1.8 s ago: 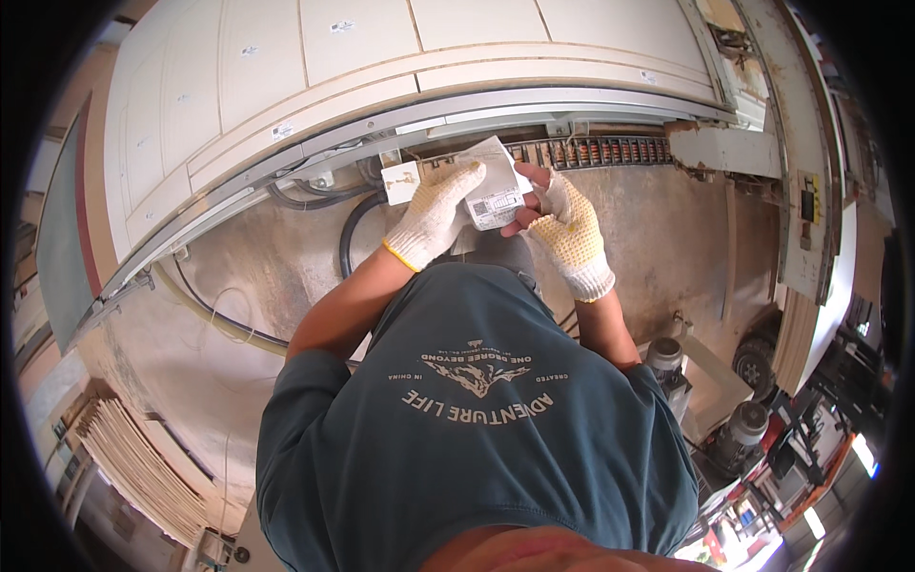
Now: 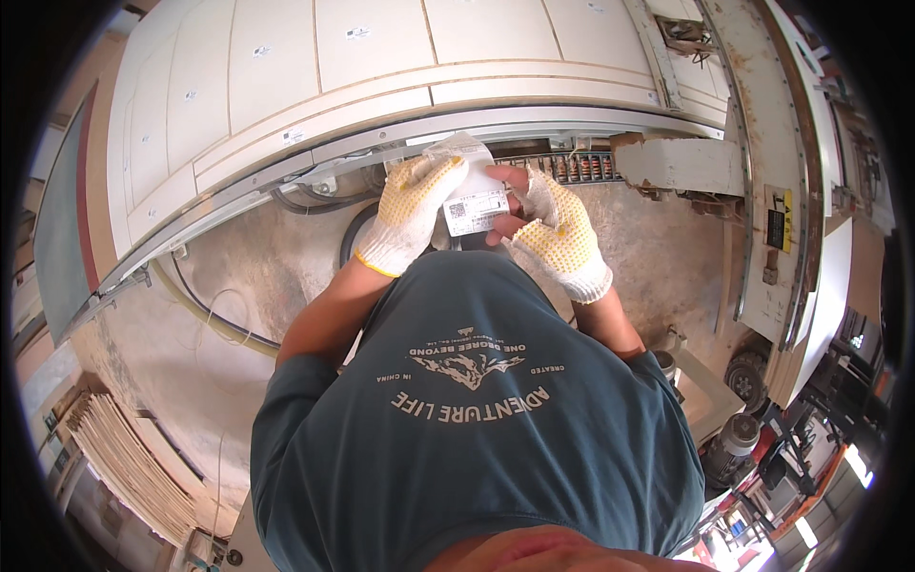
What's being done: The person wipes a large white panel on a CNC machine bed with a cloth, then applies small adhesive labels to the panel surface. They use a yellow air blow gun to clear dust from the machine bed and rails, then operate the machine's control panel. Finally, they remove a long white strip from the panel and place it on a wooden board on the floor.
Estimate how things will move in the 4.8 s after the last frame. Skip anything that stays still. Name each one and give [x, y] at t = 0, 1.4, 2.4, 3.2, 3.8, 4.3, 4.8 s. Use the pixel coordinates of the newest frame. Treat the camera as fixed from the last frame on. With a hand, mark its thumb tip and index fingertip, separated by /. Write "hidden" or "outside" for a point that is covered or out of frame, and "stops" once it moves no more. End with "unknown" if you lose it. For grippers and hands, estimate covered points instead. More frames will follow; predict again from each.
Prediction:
long white label backing strip: [469, 174] [623, 349] [641, 363] [633, 343] [617, 315] [652, 338] [640, 342]
left hand: [455, 170]/[466, 161] [616, 336]/[620, 320] [657, 338]/[669, 314] [644, 340]/[656, 313] [647, 355]/[672, 325] [644, 369]/[658, 345] [663, 337]/[673, 310]
right hand: [501, 227]/[489, 177] [637, 386]/[638, 361] [638, 395]/[642, 373] [635, 375]/[638, 369] [621, 351]/[620, 344] [627, 373]/[630, 357] [625, 373]/[622, 366]

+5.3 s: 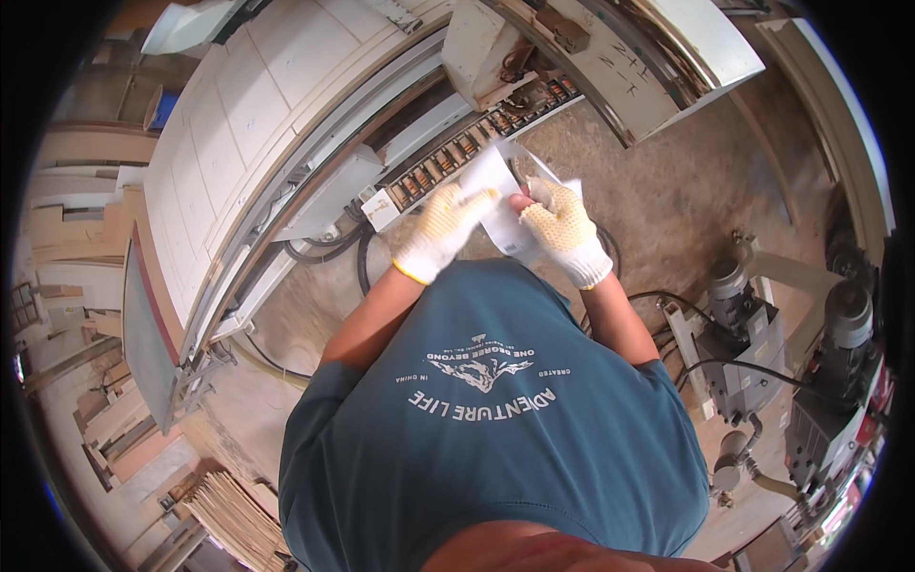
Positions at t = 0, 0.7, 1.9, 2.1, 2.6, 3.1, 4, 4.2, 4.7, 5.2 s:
long white label backing strip: [497, 193] [476, 198] [456, 162] [440, 137] [408, 83] [399, 75] [462, 81] [459, 81] [466, 95] [454, 162]
small white QR label: hidden hidden hidden hidden [420, 97] [409, 79] hidden hidden [461, 41] [398, 74]
left hand: [491, 199]/[498, 195] [463, 188]/[469, 176] [452, 151]/[459, 142] [433, 127]/[444, 122] [418, 85]/[428, 89] [398, 76]/[410, 78] [460, 85]/[463, 89] [458, 84]/[462, 91] [448, 92]/[459, 101] [454, 161]/[464, 170]
right hand: [514, 207]/[519, 210] [514, 222]/[518, 222] [482, 168]/[474, 141] [465, 143]/[457, 121] [429, 89]/[425, 75] [412, 63]/[411, 60] [472, 84]/[473, 86] [469, 82]/[470, 84] [470, 26]/[465, 22] [400, 56]/[395, 57]

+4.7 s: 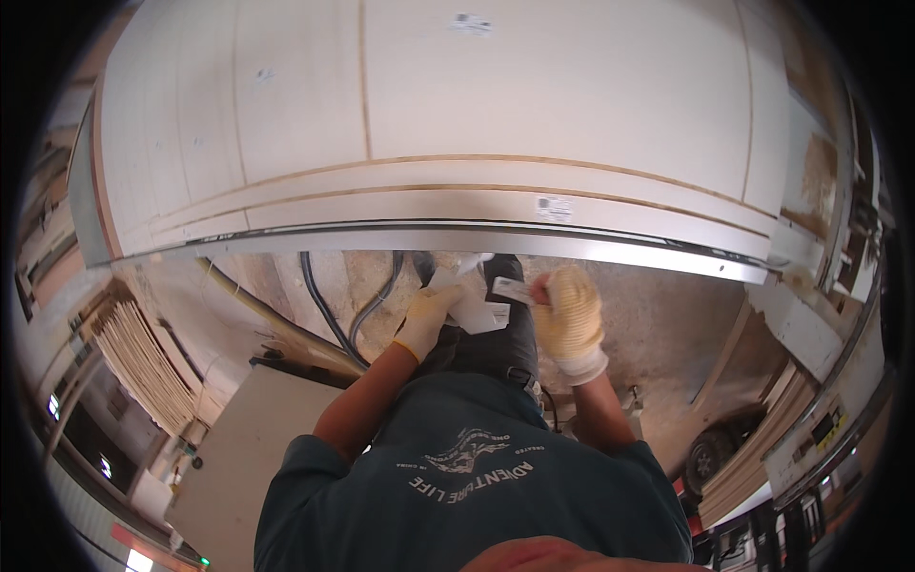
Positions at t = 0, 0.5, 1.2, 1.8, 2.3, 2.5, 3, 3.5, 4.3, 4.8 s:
long white label backing strip: [472, 303] [425, 305] [383, 292] [379, 304] [335, 303] [333, 309] [397, 328] [433, 262] outside outside
small white QR label: [512, 290] [400, 241] [376, 175] [331, 179] stops
small white QR label: hidden hidden hidden hidden hidden hidden [368, 458] [413, 380] outside hidden
left hand: [456, 288]/[462, 295] [423, 313]/[428, 322] [380, 302]/[389, 306] [376, 311]/[381, 321] [314, 264]/[331, 248] [311, 240]/[329, 220] [396, 301]/[418, 280] [454, 265]/[447, 237] outside outside
right hand: [539, 297]/[538, 296] [420, 238]/[413, 235] [381, 174]/[393, 170] [387, 120]/[377, 106] [364, 345]/[364, 304] [354, 365]/[341, 331] [433, 390]/[428, 350] [473, 335]/[473, 326] outside outside

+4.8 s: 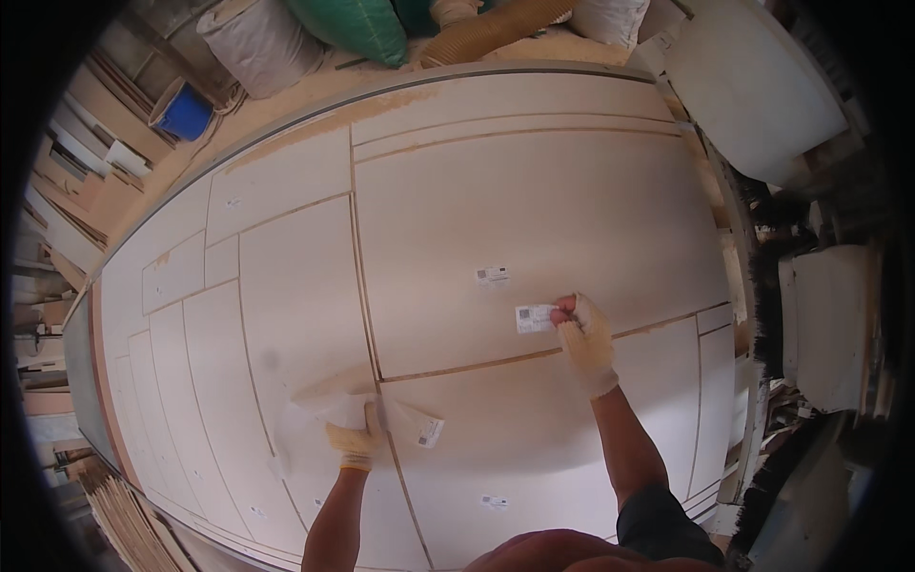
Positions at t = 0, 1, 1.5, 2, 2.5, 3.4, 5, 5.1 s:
long white label backing strip: [343, 400] [345, 404] [346, 404] [333, 386] [339, 463] outside outside outside
small white QR label: [536, 317] [495, 121] [489, 119] [479, 153] hidden hidden hidden hidden
small white QR label: [429, 430] [434, 435] [433, 433] [425, 465] [416, 498] outside [693, 448] [683, 440]
left hand: [371, 404]/[369, 402] [373, 408]/[376, 403] [373, 404]/[374, 399] [375, 391]/[361, 385] [396, 481]/[397, 469] outside outside outside
right hand: [555, 315]/[555, 312] [506, 117]/[520, 112] [472, 142]/[494, 124] [364, 401]/[372, 394] outside/[445, 566] outside [693, 458]/[700, 445] [683, 443]/[700, 427]

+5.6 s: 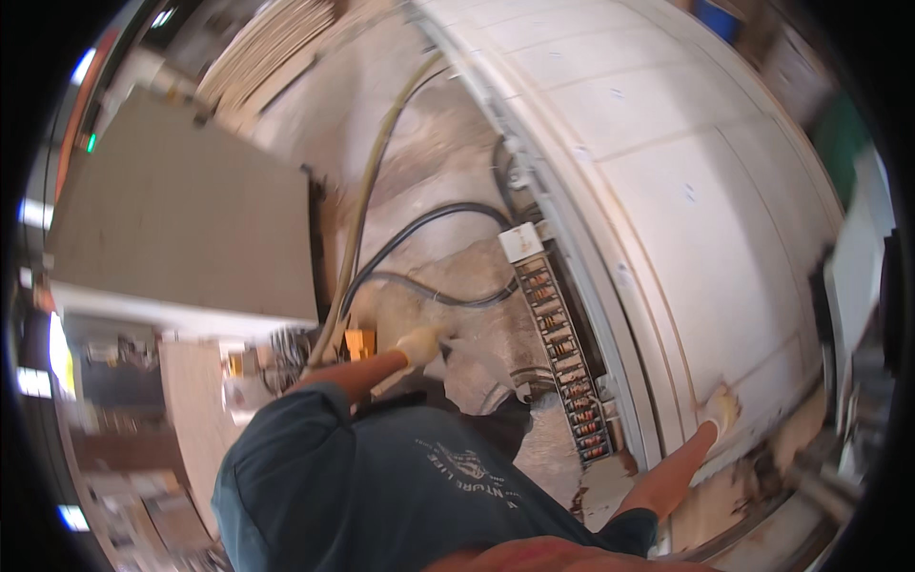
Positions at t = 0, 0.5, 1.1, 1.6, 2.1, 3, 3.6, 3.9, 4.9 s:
long white label backing strip: [479, 365] [368, 249] [321, 146] [202, 98] [223, 118] [317, 201] hidden hidden hidden
yellow air blow gun: hidden hidden hidden hidden hidden [296, 398] [431, 562] [523, 530] [631, 531]
left hand: [440, 349]/[451, 335] [338, 227]/[341, 229] [325, 140]/[332, 143] [223, 103]/[222, 108] [261, 51]/[260, 53] [305, 204]/[309, 207] [363, 270]/[368, 270] [354, 309]/[359, 307] [382, 357]/[387, 354]
right hand: [711, 383]/[723, 386] [391, 261]/[396, 262] [328, 134]/[332, 129] [419, 148]/[427, 149] [355, 172]/[362, 178] [302, 388]/[307, 383] [435, 550]/[425, 542] [517, 516]/[509, 514] [630, 527]/[626, 531]

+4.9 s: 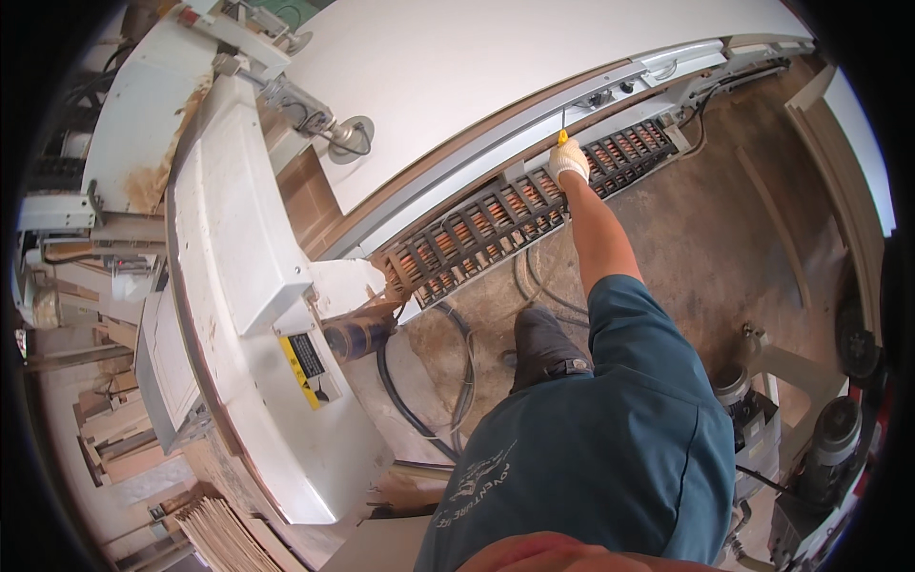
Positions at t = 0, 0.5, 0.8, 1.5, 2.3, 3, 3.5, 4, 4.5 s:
yellow air blow gun: [563, 140] [527, 146] [493, 158] [439, 202] [409, 230] [437, 188] [391, 234] [435, 234] [391, 220]
left hand: [455, 426]/[455, 423] [463, 419]/[461, 415] [470, 419]/[467, 415] [494, 443]/[497, 443] [495, 462]/[501, 464] [512, 469]/[516, 469] [443, 543]/[443, 546] [295, 538]/[311, 532] [286, 490]/[293, 492]
right hand: [556, 144]/[567, 145] [516, 148]/[526, 149] [481, 162]/[478, 162] [440, 212]/[442, 217] [406, 235]/[409, 238] [428, 192]/[431, 199] [388, 245]/[394, 249] [432, 241]/[436, 244] [381, 229]/[379, 230]

